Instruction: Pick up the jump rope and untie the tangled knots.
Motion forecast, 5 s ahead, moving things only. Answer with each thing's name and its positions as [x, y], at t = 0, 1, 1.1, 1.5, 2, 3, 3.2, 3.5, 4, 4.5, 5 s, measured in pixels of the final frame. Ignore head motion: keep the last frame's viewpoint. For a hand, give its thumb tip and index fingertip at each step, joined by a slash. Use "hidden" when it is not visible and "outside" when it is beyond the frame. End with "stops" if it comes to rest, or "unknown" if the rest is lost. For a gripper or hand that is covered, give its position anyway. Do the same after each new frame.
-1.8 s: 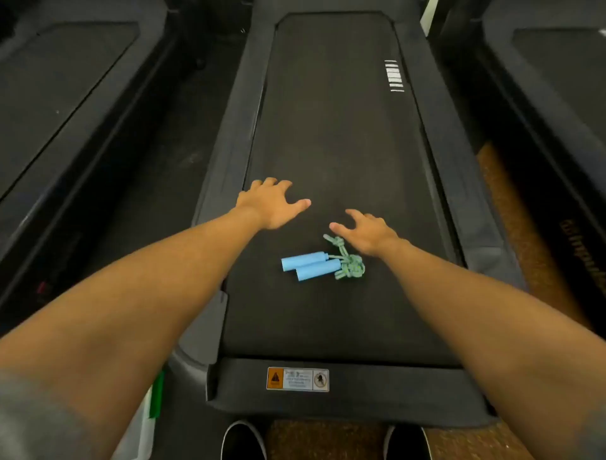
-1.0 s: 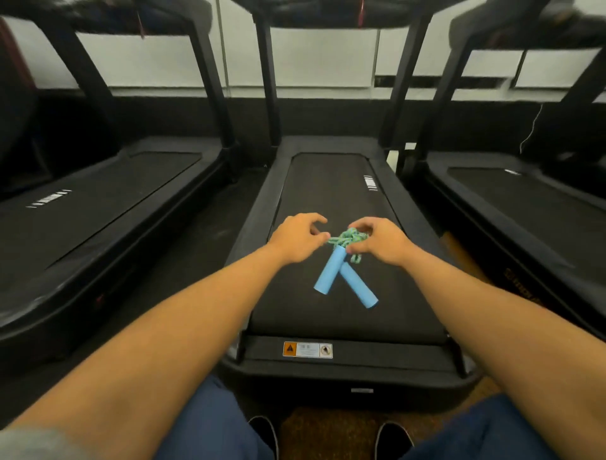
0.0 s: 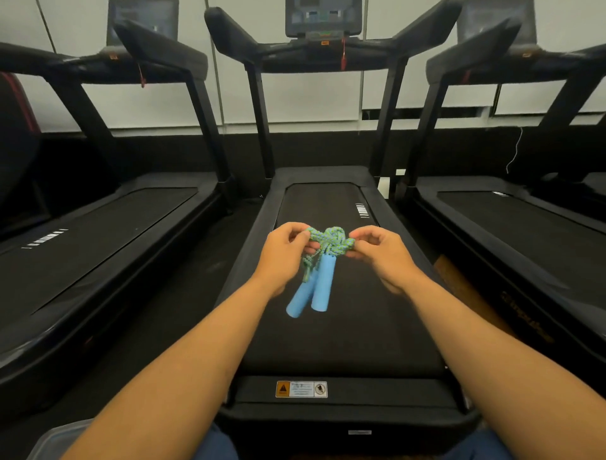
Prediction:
green jump rope with blue handles: [326, 256] [325, 259] [327, 258] [343, 255] [338, 250] [331, 255] [336, 259] [331, 252] [327, 254] [326, 252] [333, 258]
left hand: [304, 234]/[311, 234] [307, 261]/[309, 253] [312, 258]/[314, 259] [341, 267]/[337, 251] [336, 266]/[323, 234] [318, 271]/[319, 255] [320, 265]/[319, 254] [327, 248]/[337, 275] [306, 269]/[311, 253] [311, 272]/[309, 245] [329, 254]/[321, 255]
right hand: [351, 245]/[349, 240] [341, 243]/[335, 238] [344, 241]/[337, 237] [354, 242]/[352, 230] [356, 246]/[351, 229] [345, 239]/[331, 240] [348, 237]/[337, 239] [348, 235]/[342, 236] [340, 264]/[334, 244] [339, 253]/[328, 241] [334, 261]/[341, 257]

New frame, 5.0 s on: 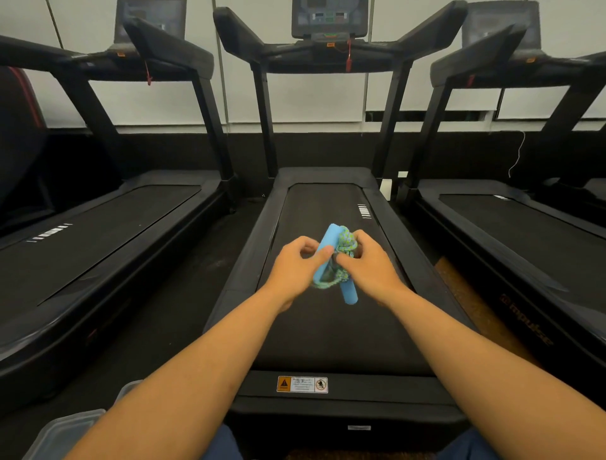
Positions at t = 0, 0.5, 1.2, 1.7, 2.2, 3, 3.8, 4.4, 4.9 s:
green jump rope with blue handles: [337, 253] [343, 251] [335, 298] [341, 270] [351, 281] [330, 263] [330, 271] [334, 273] [329, 271]
left hand: [334, 250]/[325, 251] [312, 241]/[311, 236] [332, 256]/[330, 242] [326, 259]/[325, 257] [340, 268]/[342, 265] [314, 251]/[318, 239] [322, 253]/[325, 246] [325, 252]/[327, 239] [320, 251]/[321, 243]
right hand: [338, 257]/[345, 253] [346, 261]/[355, 252] [315, 279]/[326, 262] [340, 245]/[333, 260] [339, 238]/[332, 248] [338, 244]/[342, 236] [332, 252]/[361, 217] [329, 255]/[346, 229] [335, 251]/[334, 250]

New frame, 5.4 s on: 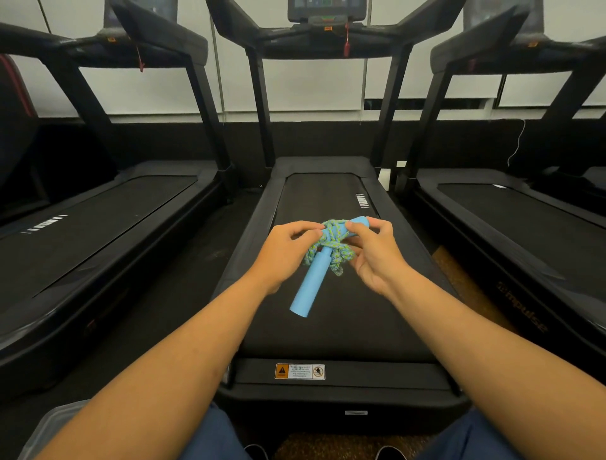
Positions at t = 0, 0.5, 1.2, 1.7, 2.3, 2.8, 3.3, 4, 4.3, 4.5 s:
green jump rope with blue handles: [330, 247] [319, 247] [317, 241] [327, 243] [318, 240] [322, 246] [308, 240] [340, 264] [321, 267] [316, 263]
left hand: [317, 232]/[323, 228] [322, 248]/[315, 231] [322, 240]/[316, 230] [320, 231]/[321, 219] [292, 224]/[299, 222] [304, 230]/[308, 230] [274, 214]/[301, 229] [330, 249]/[329, 256] [322, 243]/[324, 249] [311, 237]/[315, 243]
right hand: [345, 225]/[360, 221] [343, 230]/[344, 228] [328, 234]/[330, 244] [354, 225]/[347, 229] [342, 232]/[333, 233] [329, 233]/[328, 247] [352, 231]/[346, 232] [352, 223]/[348, 224] [344, 230]/[338, 237] [348, 233]/[342, 247]

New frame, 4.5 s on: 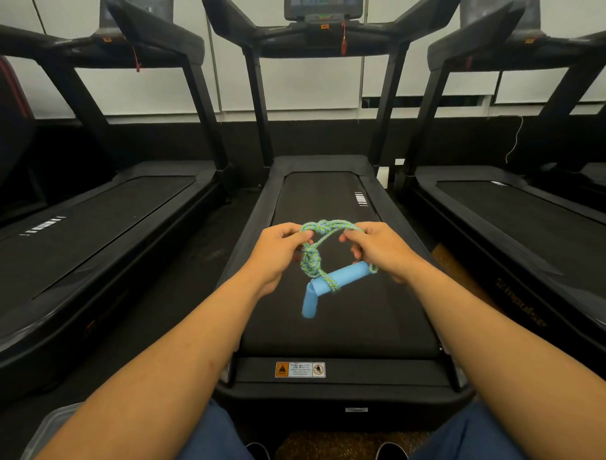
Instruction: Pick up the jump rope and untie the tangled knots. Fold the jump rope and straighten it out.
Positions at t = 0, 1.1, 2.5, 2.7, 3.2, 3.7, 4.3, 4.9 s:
green jump rope with blue handles: [314, 261] [330, 275] [302, 294] [307, 286] [320, 310] [316, 301] [318, 305] [314, 300]
left hand: [310, 235]/[313, 241] [261, 217]/[265, 224] [283, 217]/[276, 193] [325, 227]/[324, 219] [311, 231]/[313, 234] [320, 236]/[318, 235] [322, 234]/[319, 230] [315, 245]/[323, 236]
right hand: [346, 231]/[341, 244] [363, 216]/[360, 223] [337, 233]/[344, 231] [333, 229]/[335, 229] [332, 232]/[328, 229] [328, 235]/[325, 234] [327, 232]/[325, 231] [328, 239]/[323, 236]

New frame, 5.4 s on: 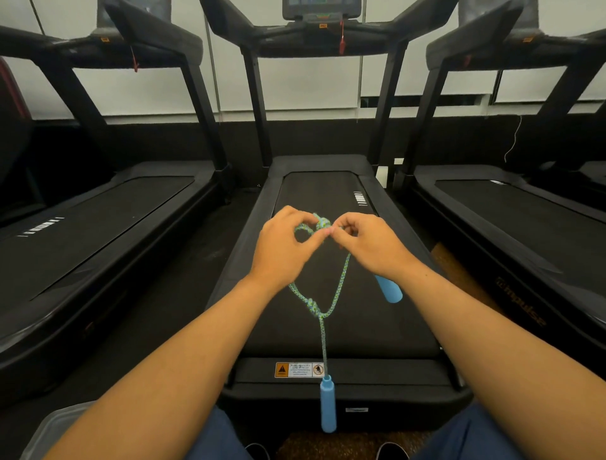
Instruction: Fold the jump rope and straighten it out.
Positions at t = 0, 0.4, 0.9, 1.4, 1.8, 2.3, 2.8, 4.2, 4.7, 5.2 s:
green jump rope with blue handles: [313, 306] [322, 304] [320, 312] [321, 308] [321, 311] [328, 302] [309, 290] [322, 303] [319, 301] [319, 296]
left hand: [328, 229]/[320, 226] [318, 228]/[316, 239] [317, 231]/[317, 241] [304, 226]/[303, 231] [307, 221]/[313, 224] [326, 239]/[318, 239] [282, 219]/[276, 232] [318, 225]/[318, 223] [322, 228]/[323, 225] [326, 231]/[328, 225]
right hand: [329, 228]/[333, 239] [326, 240]/[326, 235] [319, 243]/[328, 245] [336, 235]/[336, 231] [328, 228]/[320, 219] [354, 219]/[365, 215] [353, 242]/[363, 250] [334, 224]/[332, 221] [328, 222]/[329, 226] [334, 225]/[337, 237]

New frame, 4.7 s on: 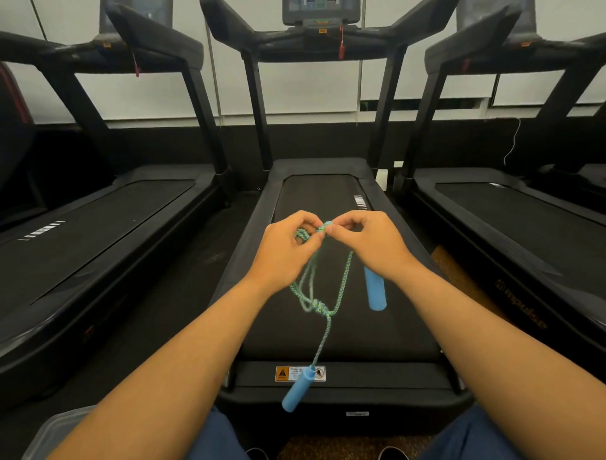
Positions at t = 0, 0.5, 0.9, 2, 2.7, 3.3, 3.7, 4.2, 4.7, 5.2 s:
green jump rope with blue handles: [319, 304] [319, 299] [326, 307] [318, 302] [310, 301] [315, 308] [311, 302] [314, 303] [314, 290] [315, 302]
left hand: [321, 231]/[322, 228] [326, 234]/[328, 228] [321, 226]/[320, 231] [320, 238]/[332, 224] [319, 235]/[324, 232] [304, 233]/[295, 247] [273, 221]/[288, 242] [313, 233]/[307, 256] [304, 224]/[310, 229] [315, 223]/[323, 236]
right hand: [328, 225]/[328, 229] [334, 229]/[337, 240] [333, 226]/[340, 240] [336, 234]/[342, 244] [337, 235]/[343, 246] [342, 233]/[350, 245] [349, 231]/[358, 243] [365, 222]/[363, 231] [346, 227]/[348, 219] [323, 228]/[328, 233]

